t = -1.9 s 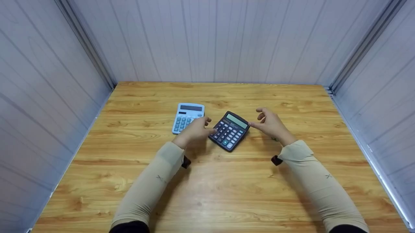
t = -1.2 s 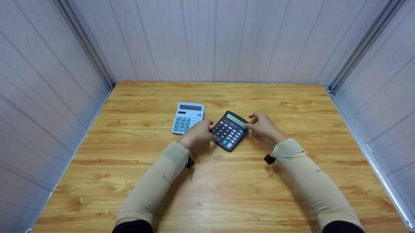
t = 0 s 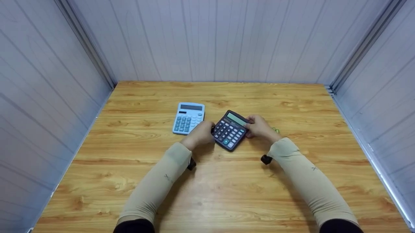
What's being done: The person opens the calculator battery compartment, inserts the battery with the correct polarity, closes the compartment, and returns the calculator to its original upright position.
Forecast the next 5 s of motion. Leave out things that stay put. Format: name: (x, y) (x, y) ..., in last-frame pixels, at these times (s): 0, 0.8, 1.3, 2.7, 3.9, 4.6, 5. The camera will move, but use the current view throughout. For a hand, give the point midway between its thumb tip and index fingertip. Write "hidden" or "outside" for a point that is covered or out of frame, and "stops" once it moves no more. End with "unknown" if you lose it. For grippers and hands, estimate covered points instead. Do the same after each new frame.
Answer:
black calculator: (230, 131) (233, 125) (234, 126) (239, 129) (234, 124) (232, 118) (232, 119)
left hand: (215, 135) (212, 127) (215, 129) (229, 134) (226, 126) (222, 121) (222, 121)
right hand: (242, 123) (245, 118) (248, 119) (250, 125) (254, 111) (248, 113) (247, 114)

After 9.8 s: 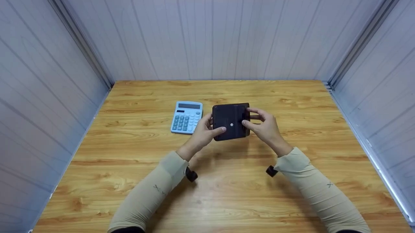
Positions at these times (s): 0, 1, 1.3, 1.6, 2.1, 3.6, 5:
black battery cover: (245, 118) (246, 118) (246, 118) (246, 118) (247, 117) (257, 121) (256, 136)
right hand: (243, 114) (243, 116) (243, 117) (242, 117) (244, 116) (252, 121) (253, 138)

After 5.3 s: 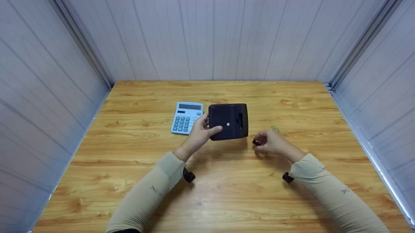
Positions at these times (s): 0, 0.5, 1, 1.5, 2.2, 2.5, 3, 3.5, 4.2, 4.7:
black battery cover: (257, 143) (256, 150) stops
right hand: (253, 145) (252, 151) (252, 152) (251, 151) (257, 136) (261, 131) (267, 127) (273, 125) (276, 127) (274, 129)

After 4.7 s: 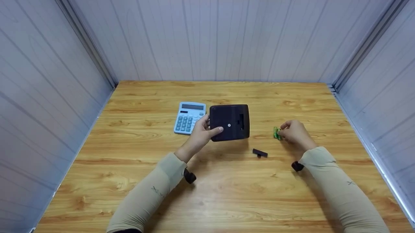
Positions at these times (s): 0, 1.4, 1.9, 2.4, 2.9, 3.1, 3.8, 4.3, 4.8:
green battery: (279, 134) (280, 126) (278, 122) (274, 121) (269, 123) (268, 123) (259, 121) (256, 120) (252, 121)
right hand: (277, 130) (277, 125) (275, 118) (270, 117) (266, 119) (265, 119) (257, 118) (255, 117) (249, 119)

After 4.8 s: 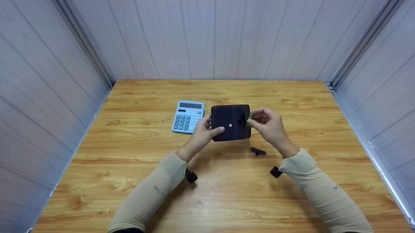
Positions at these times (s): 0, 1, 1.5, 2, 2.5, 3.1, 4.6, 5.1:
green battery: (250, 120) (245, 124) (246, 125) (246, 125) (245, 126) (243, 125) stops
right hand: (247, 117) (244, 118) (247, 115) (247, 114) (245, 115) (250, 117) (252, 146) (252, 151)

